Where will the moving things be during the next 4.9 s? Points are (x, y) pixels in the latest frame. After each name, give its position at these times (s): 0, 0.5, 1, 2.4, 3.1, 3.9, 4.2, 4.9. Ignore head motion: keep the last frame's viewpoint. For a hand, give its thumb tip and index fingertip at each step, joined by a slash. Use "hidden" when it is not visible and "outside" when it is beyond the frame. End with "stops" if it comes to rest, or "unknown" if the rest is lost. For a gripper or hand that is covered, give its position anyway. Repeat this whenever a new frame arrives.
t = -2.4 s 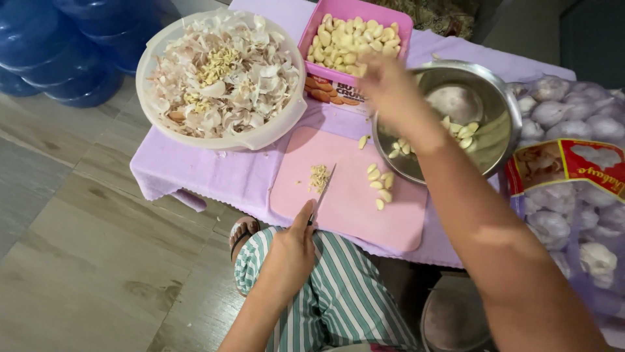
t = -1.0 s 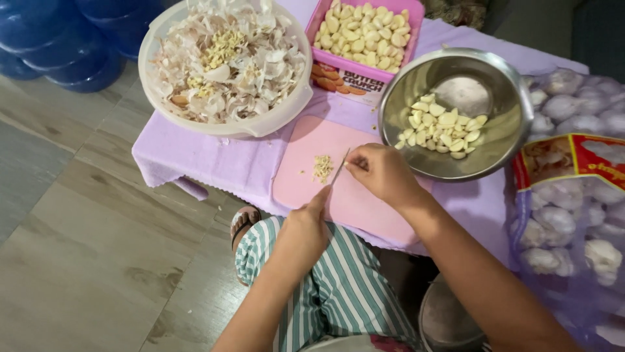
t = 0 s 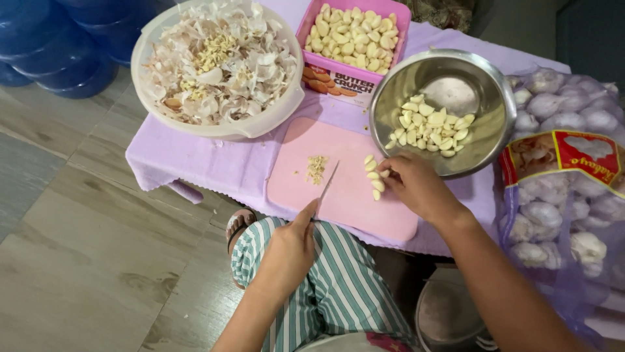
handful of peeled garlic cloves: (379, 176) (338, 174) (342, 177) (345, 177) (350, 189) (346, 187) (348, 184) (382, 27)
left hand: (309, 228)/(313, 200) (306, 230)/(309, 200) (303, 229)/(311, 204) (310, 221)/(319, 197) (311, 228)/(317, 199) (310, 236)/(317, 208) (309, 224)/(318, 197) (307, 221)/(302, 185)
right hand: (385, 180)/(379, 172) (333, 184)/(326, 173) (339, 184)/(334, 177) (337, 183)/(336, 173) (343, 195)/(342, 186) (336, 193)/(337, 186) (337, 191)/(340, 183) outside

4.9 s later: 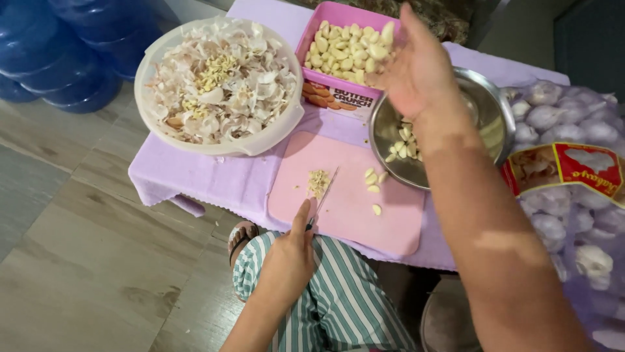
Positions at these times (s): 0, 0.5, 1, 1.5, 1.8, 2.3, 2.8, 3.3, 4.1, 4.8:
small kitchen knife: (322, 199) (326, 205) (326, 210) (329, 211) (334, 206) (329, 205) (325, 210) (326, 213) (324, 205) (328, 213)
handful of peeled garlic cloves: (374, 180) (374, 182) (353, 195) (347, 192) (349, 193) (369, 172) (357, 190) (353, 190) (395, 180) (367, 197)
left hand: (310, 238)/(304, 201) (311, 244)/(309, 208) (312, 249)/(314, 215) (313, 255)/(320, 220) (320, 247)/(323, 213) (316, 241)/(326, 217) (313, 246)/(316, 216) (310, 249)/(318, 219) (309, 240)/(317, 212) (314, 249)/(317, 218)
right hand: (399, 7)/(407, 18) (362, 186)/(367, 177) (351, 198)/(344, 189) (345, 197)/(343, 188) (347, 196)/(346, 189) (372, 174)/(367, 166) (350, 190)/(345, 186) (342, 196)/(343, 191) (395, 168)/(386, 169) (350, 203)/(350, 196)

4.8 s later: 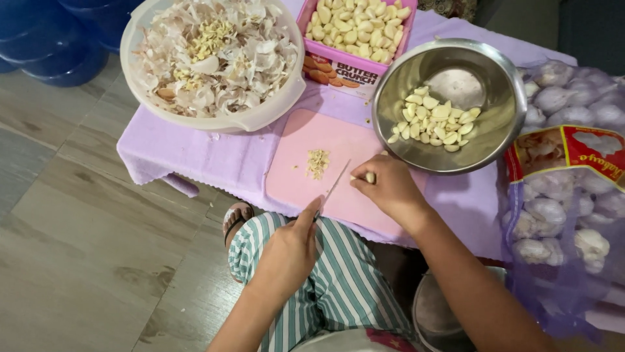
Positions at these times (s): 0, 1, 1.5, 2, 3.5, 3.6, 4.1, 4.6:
handful of peeled garlic cloves: (369, 177) (397, 173) (377, 187) (372, 183) (370, 171) (370, 174) (361, 173) (359, 178)
left hand: (314, 228)/(318, 198) (316, 215)/(324, 195) (318, 226)/(326, 197) (321, 234)/(328, 204) (313, 226)/(320, 196) (314, 227)/(322, 197) stops
right hand: (351, 183)/(352, 176) (400, 156)/(387, 156) (366, 190)/(366, 183) (357, 184)/(362, 180) (367, 172)/(368, 167) (364, 176)/(364, 171) (351, 177)/(351, 164) (351, 181)/(352, 173)

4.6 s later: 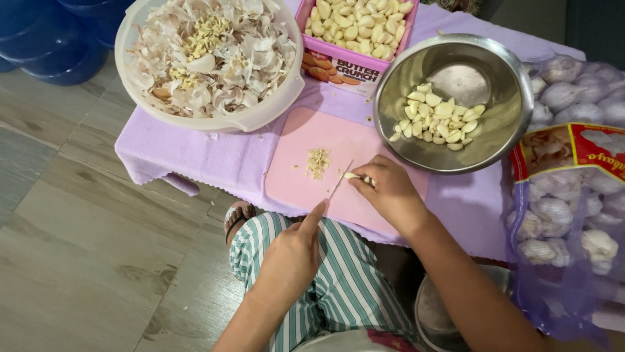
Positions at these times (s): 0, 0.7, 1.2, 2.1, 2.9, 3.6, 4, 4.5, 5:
small kitchen knife: (332, 193) (331, 180) (325, 172) (336, 187) (335, 188) (336, 189) (334, 190) (324, 191) (325, 198)
handful of peeled garlic cloves: (359, 178) (368, 181) (393, 20) hidden hidden hidden hidden hidden hidden
handful of peeled garlic cloves: hidden hidden hidden hidden hidden (386, 146) (371, 166) (352, 179) (357, 174)
left hand: (312, 233)/(321, 201) (306, 223)/(319, 188) (304, 209)/(315, 180) (316, 223)/(325, 195) (316, 222)/(325, 196) (317, 224)/(325, 196) (317, 224)/(325, 196) (308, 228)/(314, 198) (309, 237)/(317, 205)
right hand: (351, 181)/(352, 173) (355, 182)/(357, 177) (395, 1)/outside (428, 131)/(431, 97) (371, 148)/(419, 95) (378, 161)/(381, 130) (376, 171)/(371, 154) (350, 183)/(343, 172) (348, 174)/(348, 168)

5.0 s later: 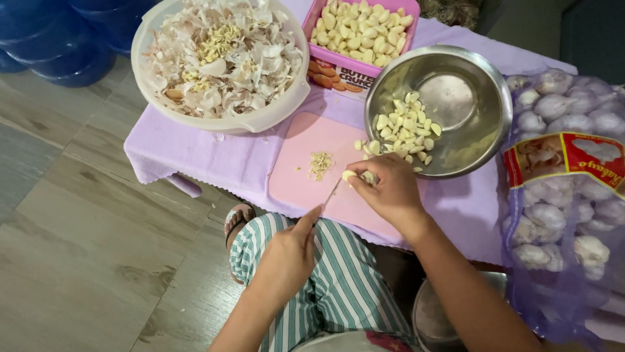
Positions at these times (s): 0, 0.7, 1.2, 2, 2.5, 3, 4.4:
small kitchen knife: (327, 198) (321, 194) (323, 193) (321, 187) (321, 189) (321, 195) (322, 184)
handful of peeled garlic cloves: (358, 176) (352, 175) (352, 175) (372, 154) (370, 156) (352, 179) (389, 157)
left hand: (310, 236)/(319, 205) (307, 231)/(313, 202) (306, 232)/(314, 202) (308, 219)/(316, 194) (308, 222)/(310, 192) (307, 230)/(313, 203) (309, 218)/(315, 188)
right hand: (349, 176)/(350, 170) (342, 173)/(345, 171) (342, 173)/(346, 173) (379, 151)/(372, 154) (376, 157)/(371, 154) (346, 181)/(342, 177) (394, 148)/(382, 144)

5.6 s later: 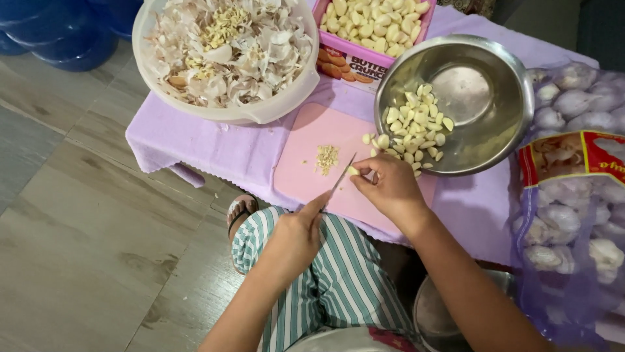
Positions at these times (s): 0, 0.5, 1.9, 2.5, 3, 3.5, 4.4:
handful of peeled garlic cloves: (359, 173) (370, 143) hidden hidden hidden hidden hidden
few peeled garlic cloves: hidden hidden (352, 164) (350, 166) (393, 139) (371, 172) (354, 172)
left hand: (317, 219)/(329, 195) (311, 213)/(314, 183) (310, 220)/(313, 190) (316, 226)/(325, 198) (320, 211)/(326, 186) (316, 219)/(321, 186) (317, 225)/(324, 197)
right hand: (354, 177)/(354, 166) (364, 137)/(360, 125) (354, 167)/(354, 164) (353, 167)/(351, 165) (400, 140)/(387, 128) (356, 177)/(355, 161) (353, 175)/(351, 169)

